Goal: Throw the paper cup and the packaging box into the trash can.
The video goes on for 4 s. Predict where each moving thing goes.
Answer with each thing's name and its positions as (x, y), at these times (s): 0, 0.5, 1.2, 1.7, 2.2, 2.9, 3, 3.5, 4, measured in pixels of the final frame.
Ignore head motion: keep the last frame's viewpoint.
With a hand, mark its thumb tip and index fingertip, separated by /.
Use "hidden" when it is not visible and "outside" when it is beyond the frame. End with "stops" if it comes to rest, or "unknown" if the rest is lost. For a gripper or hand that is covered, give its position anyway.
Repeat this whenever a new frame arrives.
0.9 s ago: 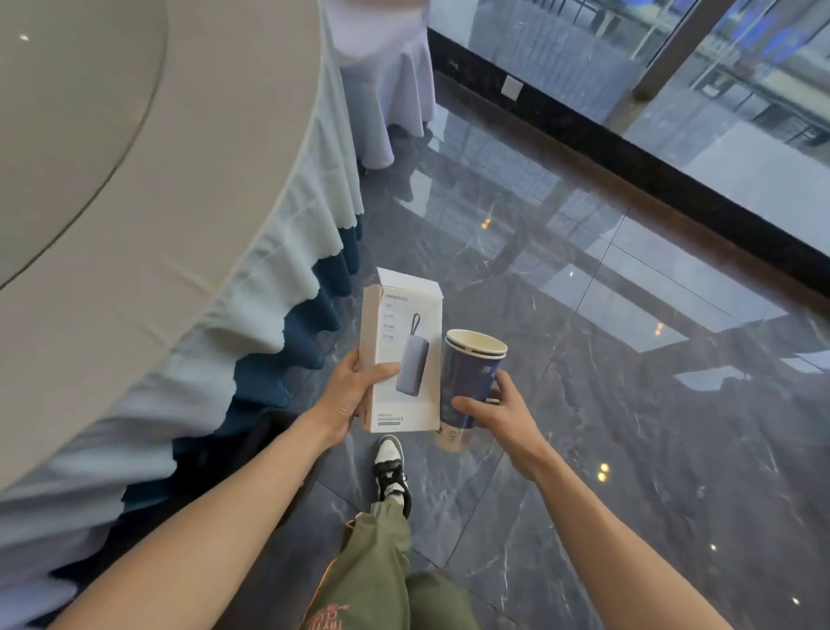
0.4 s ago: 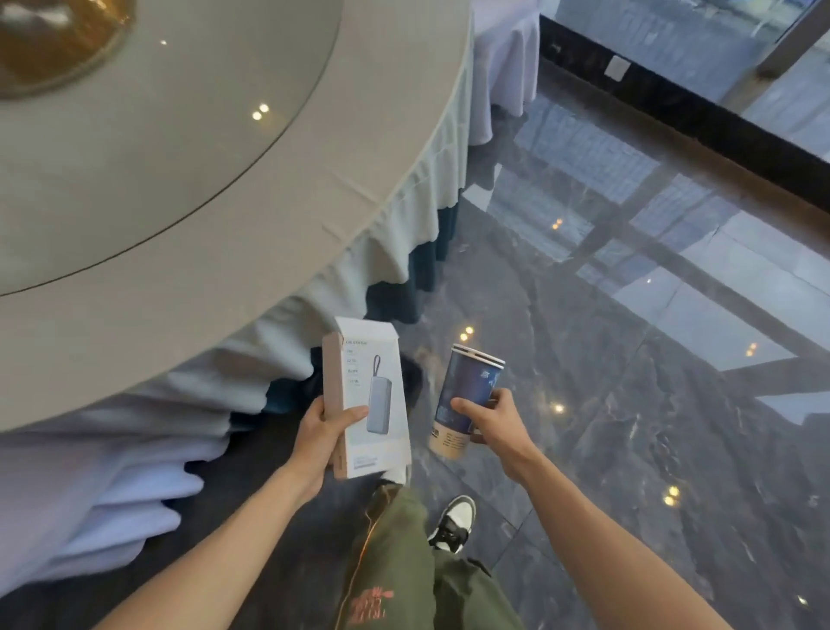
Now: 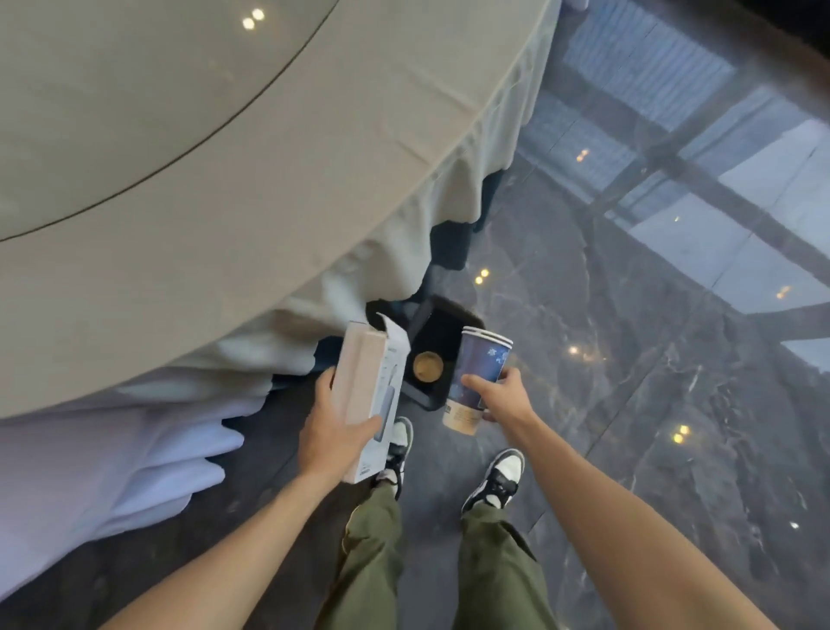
stacked blue paper cups: (475, 378) (434, 356) hidden hidden hidden hidden hidden hidden hidden
white printed power bank box: (377, 396) (360, 388) (407, 369) (435, 367) (422, 349) hidden hidden hidden hidden
white inner packaging tray: (349, 384) (339, 374) (371, 357) (369, 384) (382, 363) (414, 373) (418, 372) (416, 377) (418, 380)
left hand: (378, 425)/(344, 377) (356, 409)/(336, 365) (398, 362)/(374, 351) (363, 393)/(352, 370) (381, 393)/(372, 357) (425, 418)/(426, 379) (430, 414)/(431, 384) (419, 386)/(392, 363) (410, 388)/(395, 365)
right hand: (464, 379)/(489, 376) (425, 353)/(449, 361) (417, 394)/(408, 396) (440, 375)/(452, 382) (416, 380)/(413, 393) (421, 380)/(420, 378) (429, 383)/(425, 377) (438, 385)/(424, 372) (427, 389)/(432, 381)

